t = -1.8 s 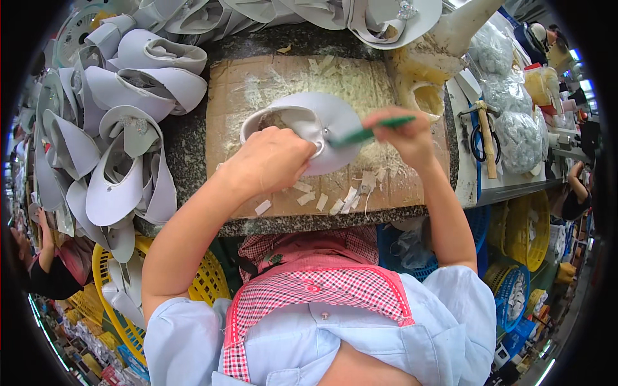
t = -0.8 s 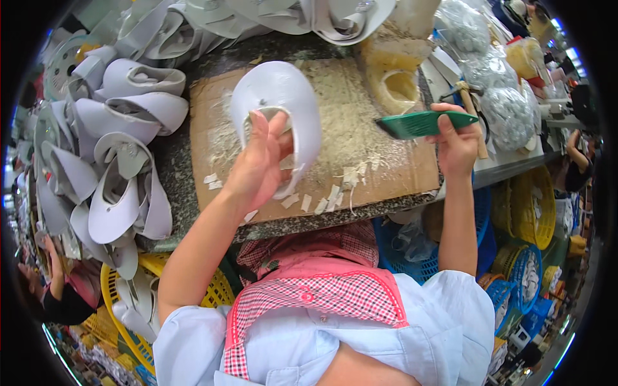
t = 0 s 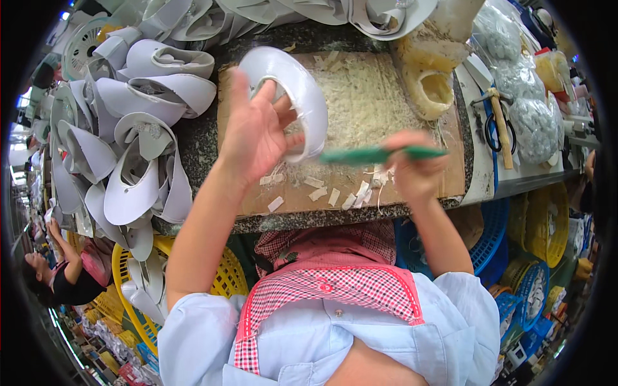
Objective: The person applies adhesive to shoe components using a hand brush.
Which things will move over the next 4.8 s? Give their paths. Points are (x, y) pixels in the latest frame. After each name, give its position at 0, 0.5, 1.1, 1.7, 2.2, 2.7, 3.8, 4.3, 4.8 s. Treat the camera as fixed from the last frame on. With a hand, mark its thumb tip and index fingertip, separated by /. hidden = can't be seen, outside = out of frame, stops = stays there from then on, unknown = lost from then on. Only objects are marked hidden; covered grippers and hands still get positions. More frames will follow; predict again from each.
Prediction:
green adhesive brush: (381, 154) (477, 109) (369, 175) (367, 157) (350, 168) (355, 162) (462, 113) (479, 121) (341, 114)
white shoe upper: (288, 101) (285, 116) (319, 114) (315, 129) (309, 123) (332, 107) (332, 89) (313, 88) (310, 76)
left hand: (225, 71)/(291, 74) (320, 137)/(319, 122) (236, 68)/(330, 83) (349, 61)/(338, 89) (262, 142)/(249, 132) (288, 122)/(300, 106) (289, 69)/(288, 44) (284, 86)/(301, 81) (282, 52)/(296, 46)
right hand: (392, 154)/(392, 140) (479, 110)/(479, 101) (379, 166)/(379, 157) (372, 163)/(368, 153) (354, 168)/(342, 172) (373, 162)/(363, 159) (455, 115)/(454, 106) (485, 117)/(483, 109) (343, 112)/(336, 102)

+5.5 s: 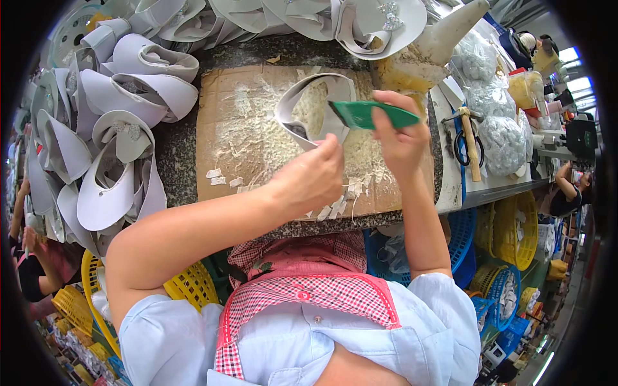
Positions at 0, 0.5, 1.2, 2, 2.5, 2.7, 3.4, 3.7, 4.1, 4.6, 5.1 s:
green adhesive brush: (375, 115) (360, 109) (311, 143) (429, 133) (377, 123) (380, 137) (395, 149) (387, 154) (430, 138) (450, 122) (362, 156)
white shoe upper: (314, 111) (310, 117) (297, 131) (225, 107) (112, 320) (112, 320) (112, 320) (112, 320) (112, 320) hidden hidden
white shoe upper: (105, 187) (105, 187) (105, 187) (105, 187) (105, 187) (105, 187) (67, 77) (129, 29) (259, 102) (265, 134) (280, 148)
left hand: (314, 172)/(314, 162) (309, 184)/(317, 168) (293, 195)/(298, 182) (164, 143)/(158, 130) (92, 319)/(79, 310) (98, 166)/(91, 142) unknown
right hand: (378, 105)/(382, 90) (367, 103)/(365, 101) (313, 138)/(301, 139) (451, 127)/(450, 119) (403, 116)/(394, 102) (407, 130)/(398, 116) (420, 139)/(414, 127) (415, 143)/(409, 128) (450, 136)/(448, 124) (450, 122)/(451, 114) (371, 151)/(370, 141)

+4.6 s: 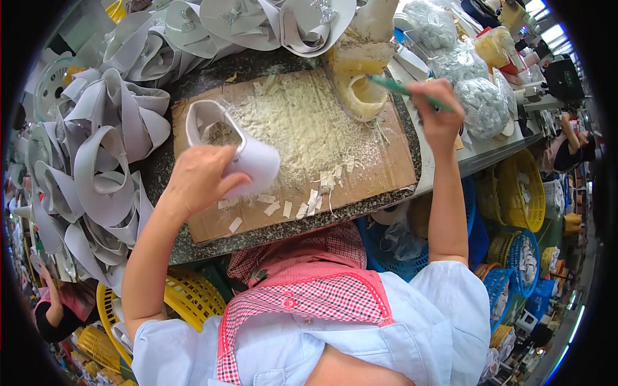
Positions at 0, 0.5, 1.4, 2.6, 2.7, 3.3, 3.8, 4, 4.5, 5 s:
green adhesive brush: (409, 94) (326, 148) (326, 122) (410, 114) (416, 112) (348, 105) (329, 163) (337, 156) (329, 160) (371, 170)
white shoe upper: (234, 147) (252, 157) (248, 135) (231, 127) (236, 131) (277, 120) (277, 125) (268, 135) (267, 129) (290, 128)
left hand: (243, 173)/(235, 148) (256, 161)/(249, 155) (228, 145)/(257, 134) (239, 186)/(244, 165) (250, 156)/(249, 123) (184, 73)/(284, 85) (259, 54)/(295, 87) (311, 99)/(291, 115) (223, 137)/(227, 139) (234, 129)/(247, 116)
right hand: (410, 94)/(409, 86) (335, 141)/(331, 132) (346, 120)/(346, 104) (426, 109)/(425, 100) (425, 110)/(422, 103) (347, 125)/(345, 120) (343, 153)/(340, 147) (341, 163)/(339, 152) (333, 171)/(320, 165) (360, 177)/(359, 172)

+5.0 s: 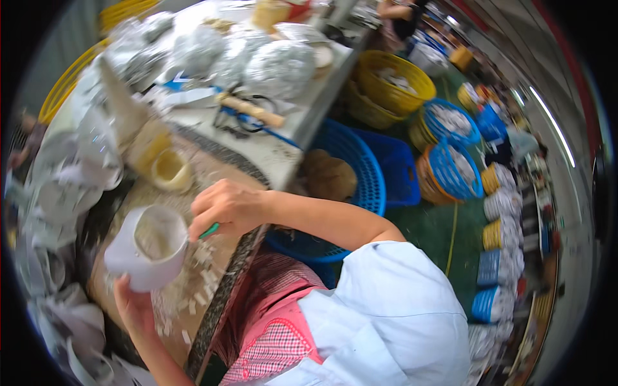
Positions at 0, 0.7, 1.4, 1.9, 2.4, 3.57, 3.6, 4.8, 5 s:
green adhesive brush: (207, 231) (167, 163) (171, 218) (158, 222) (168, 194) (117, 254) (116, 258) (187, 225) (192, 208)
white shoe upper: (148, 248) (120, 261) (118, 245) (123, 249) (122, 245) (141, 275) (142, 275) (84, 323) hidden
left hand: (123, 280)/(124, 262) (104, 305)/(100, 289) (104, 261)/(101, 253) (113, 263)/(107, 248) (159, 281)/(159, 275) (164, 306)/(156, 298) (165, 307)/(157, 298) (100, 351)/(94, 351) unknown
right hand: (205, 243)/(198, 242) (169, 175)/(161, 169) (176, 214)/(167, 208) (165, 231)/(155, 232) (167, 189)/(162, 178) (114, 251)/(110, 246) (116, 257)/(110, 253) (177, 208)/(178, 207) (187, 194)/(191, 197)

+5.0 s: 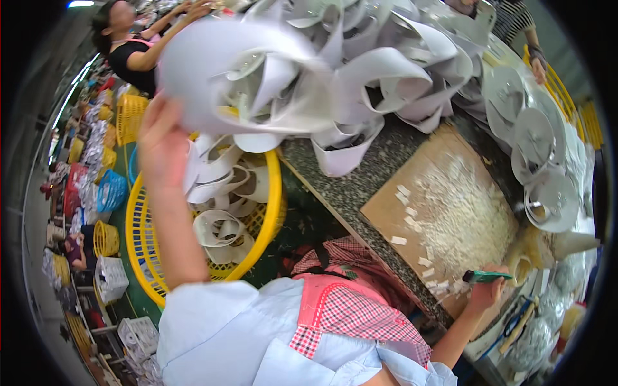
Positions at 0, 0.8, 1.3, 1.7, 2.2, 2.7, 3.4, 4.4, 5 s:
green adhesive brush: (487, 277) (483, 289) (508, 287) (536, 296) (520, 285) (517, 290) (488, 212) (500, 245) (532, 290)
white shoe upper: (379, 85) (386, 82) (452, 178) (449, 180) (454, 207) (446, 212) (452, 216) (466, 218) (466, 190)
left hand: (175, 111)/(176, 92) (406, 46)/(422, 23) (442, 158)/(444, 126) (430, 205)/(439, 197) (433, 222)/(447, 220) (435, 237)/(438, 222) (430, 232)/(431, 222) (460, 184)/(464, 204) (484, 171)/(472, 188)
right hand: (500, 278)/(494, 277) (497, 293)/(494, 289) (518, 293)/(519, 289) (536, 293)/(540, 290) (519, 288)/(524, 287) (528, 301)/(532, 299) (495, 218)/(496, 215) (497, 253)/(503, 249) (527, 287)/(528, 287)

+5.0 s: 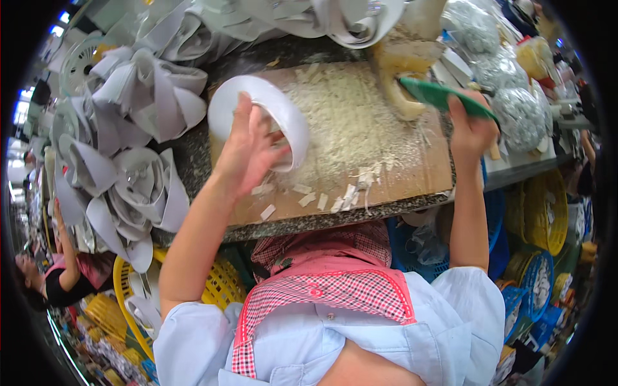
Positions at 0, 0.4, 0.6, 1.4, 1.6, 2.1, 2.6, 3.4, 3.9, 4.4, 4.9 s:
green adhesive brush: (447, 97) (470, 111) (456, 128) (357, 131) (371, 124) (321, 181) (342, 168) (320, 184) (353, 160) (450, 116) (369, 138)
white shoe upper: (261, 118) (273, 140) (272, 140) (304, 119) (309, 123) (315, 134) (305, 133) (319, 135) (330, 122) (329, 121) (319, 113)
left hand: (239, 95)/(277, 101) (278, 212)/(287, 171) (276, 200)/(286, 172) (218, 73)/(305, 79) (257, 53)/(317, 77) (317, 87)/(312, 106) (247, 154)/(249, 154) (235, 154)/(245, 145) (253, 130)/(265, 116) (273, 135)/(282, 123) (273, 122)/(281, 115)
right hand: (439, 101)/(440, 100) (467, 115)/(466, 113) (469, 123)/(464, 120) (364, 150)/(358, 144) (361, 160)/(358, 151) (338, 183)/(330, 178) (358, 175)/(353, 166) (322, 186)/(333, 188) (339, 175)/(350, 166) (452, 123)/(453, 117) (376, 140)/(378, 134)

